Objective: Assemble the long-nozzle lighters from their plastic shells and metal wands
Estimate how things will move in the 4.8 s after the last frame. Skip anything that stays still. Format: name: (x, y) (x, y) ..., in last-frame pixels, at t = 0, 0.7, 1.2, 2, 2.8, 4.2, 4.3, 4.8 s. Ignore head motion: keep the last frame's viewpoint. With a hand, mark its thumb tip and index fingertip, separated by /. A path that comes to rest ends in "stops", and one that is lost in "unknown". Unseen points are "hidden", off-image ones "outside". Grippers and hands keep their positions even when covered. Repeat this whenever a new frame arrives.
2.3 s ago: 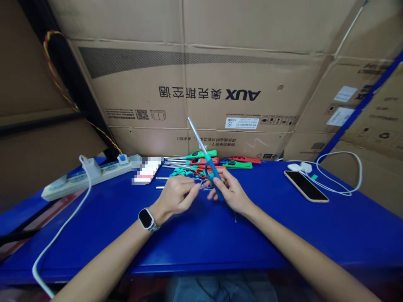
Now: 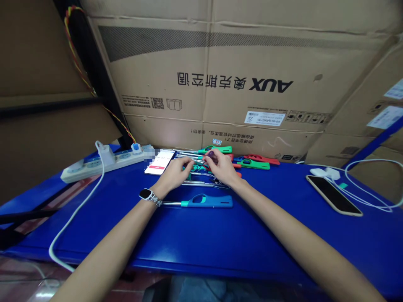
blue long-nozzle lighter: (196, 202) (196, 202) (196, 202) (208, 202) (213, 197) stops
small screwdriver with purple-red handle: (207, 161) (240, 168) (243, 169) (246, 171) (242, 175) (238, 170) stops
left hand: (194, 163)/(194, 169) (216, 186)/(215, 180) (217, 184)/(214, 186) (225, 195)/(223, 192) (223, 200)/(222, 194) (241, 164)/(235, 165) (239, 165)/(236, 165) (240, 166)/(236, 162)
right hand: (205, 158)/(205, 159) (242, 163)/(241, 165) (243, 164)/(242, 166) (241, 165)/(242, 168) (235, 171)/(236, 174) (221, 174)/(225, 171) (222, 174)/(224, 170) (227, 175)/(233, 177)

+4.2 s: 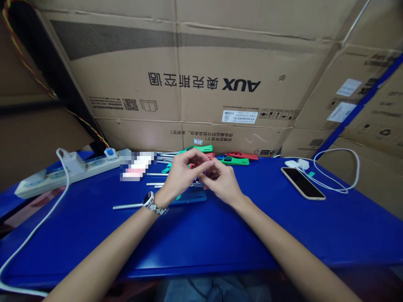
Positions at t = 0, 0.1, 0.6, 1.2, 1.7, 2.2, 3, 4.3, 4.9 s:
blue long-nozzle lighter: (181, 199) (181, 199) (181, 199) (181, 199) (181, 199) (181, 199) (194, 197) stops
left hand: (213, 163)/(208, 164) (211, 164)/(209, 164) (213, 165)/(210, 161) (211, 164)/(211, 160) (209, 166)/(217, 160) (209, 165)/(214, 163) (204, 201)/(205, 196) stops
right hand: (196, 174)/(201, 171) (197, 174)/(200, 169) (201, 174)/(208, 176) (200, 175)/(209, 174) (203, 176)/(204, 178) (204, 175)/(200, 174) (206, 169)/(199, 165) (197, 170)/(212, 169) (200, 169)/(216, 169)

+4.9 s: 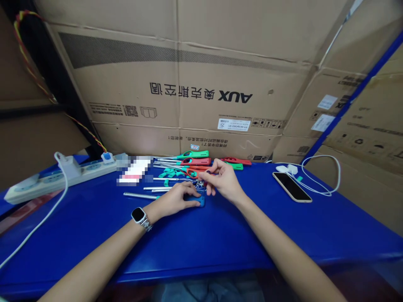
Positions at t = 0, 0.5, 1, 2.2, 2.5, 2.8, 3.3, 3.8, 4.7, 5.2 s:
blue long-nozzle lighter: (191, 200) (191, 200) (190, 200) (191, 200) (190, 200) (190, 200) (184, 201) (202, 190) (197, 164) hidden
small screwdriver with purple-red handle: (205, 178) (206, 181) (205, 182) (206, 182) (207, 180) (208, 178) (224, 213) (219, 210) stops
left hand: (203, 205)/(202, 201) (203, 205)/(202, 200) (203, 206)/(202, 200) (203, 205)/(203, 199) (204, 204)/(202, 200) (202, 204)/(202, 198) (189, 206)/(190, 198) (198, 197)/(204, 187) (195, 175)/(195, 166) (218, 167)/(218, 165)
right hand: (198, 174)/(213, 173) (201, 175)/(206, 176) (207, 175)/(200, 173) (203, 183)/(208, 182) (201, 179)/(211, 179) (202, 175)/(215, 173) (203, 195)/(208, 197) (200, 196)/(200, 186) (207, 169)/(204, 162) (231, 171)/(229, 164)

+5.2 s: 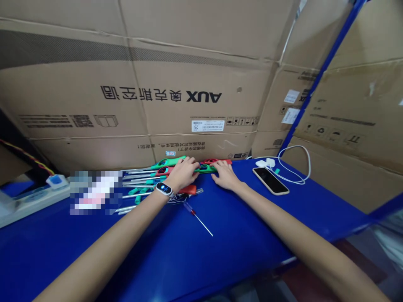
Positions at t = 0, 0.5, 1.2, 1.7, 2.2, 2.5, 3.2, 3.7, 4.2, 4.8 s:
green plastic shell half: (207, 169) (211, 170) (174, 210) (161, 220) (161, 209) (144, 196) (172, 176) stops
green plastic shell half: hidden hidden (177, 213) (165, 222) (164, 226) (157, 234) stops
metal wand with wired igniter: (109, 223) (109, 223) (109, 223) (109, 223) (109, 223) (109, 223) (109, 223) hidden hidden (140, 211)
left hand: (198, 173)/(198, 170) (201, 173)/(203, 167) (175, 216)/(175, 199) (163, 230)/(166, 209) (165, 214)/(170, 199) (139, 192)/(141, 195) (153, 221)/(153, 224) (163, 204)/(162, 205) (158, 201)/(162, 199) (153, 201)/(158, 202)
right hand: (212, 174)/(209, 167) (211, 176)/(209, 169) (181, 216)/(177, 203) (171, 223)/(166, 214) (176, 201)/(173, 204) (175, 208)/(182, 197) (178, 178)/(180, 174) (186, 201)/(186, 199) (184, 205)/(185, 197) (190, 201)/(181, 194)

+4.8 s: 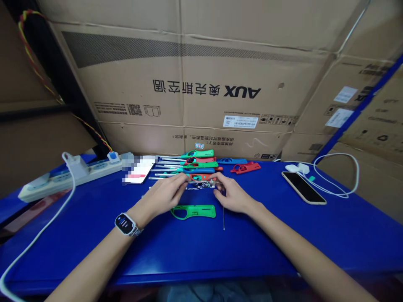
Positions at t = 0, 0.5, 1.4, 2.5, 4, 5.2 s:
metal wand with wired igniter: (186, 188) (182, 195) (176, 209) (172, 207) stops
left hand: (186, 184)/(189, 186) (178, 197)/(180, 197) (191, 217)/(192, 210) (187, 207)/(185, 214) (194, 207)/(196, 210) (193, 206)/(192, 211)
right hand: (216, 191)/(209, 183) (202, 200)/(205, 199) (199, 208)/(198, 206) (199, 213)/(198, 209) (204, 205)/(200, 207) (208, 205)/(201, 204)

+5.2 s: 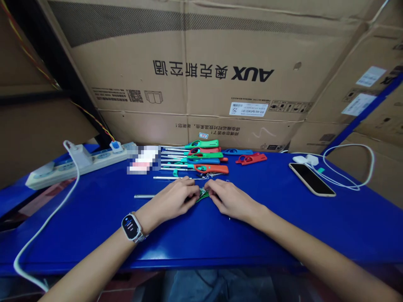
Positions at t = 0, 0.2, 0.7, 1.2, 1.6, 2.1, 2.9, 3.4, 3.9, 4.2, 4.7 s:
left hand: (198, 196)/(197, 201) (198, 197)/(196, 198) (194, 195)/(195, 198) (195, 195)/(195, 199) (196, 195)/(196, 201) (198, 202)/(199, 205) (201, 189)/(200, 189) (205, 203)/(201, 192) stops
right hand: (213, 195)/(206, 194) (211, 196)/(203, 194) (209, 199)/(206, 199) (207, 201)/(206, 201) (208, 202)/(205, 202) (209, 199)/(207, 203) (214, 191)/(211, 190) (212, 186)/(213, 186) (216, 192)/(213, 191) (215, 194)/(211, 192) (214, 193)/(209, 190)

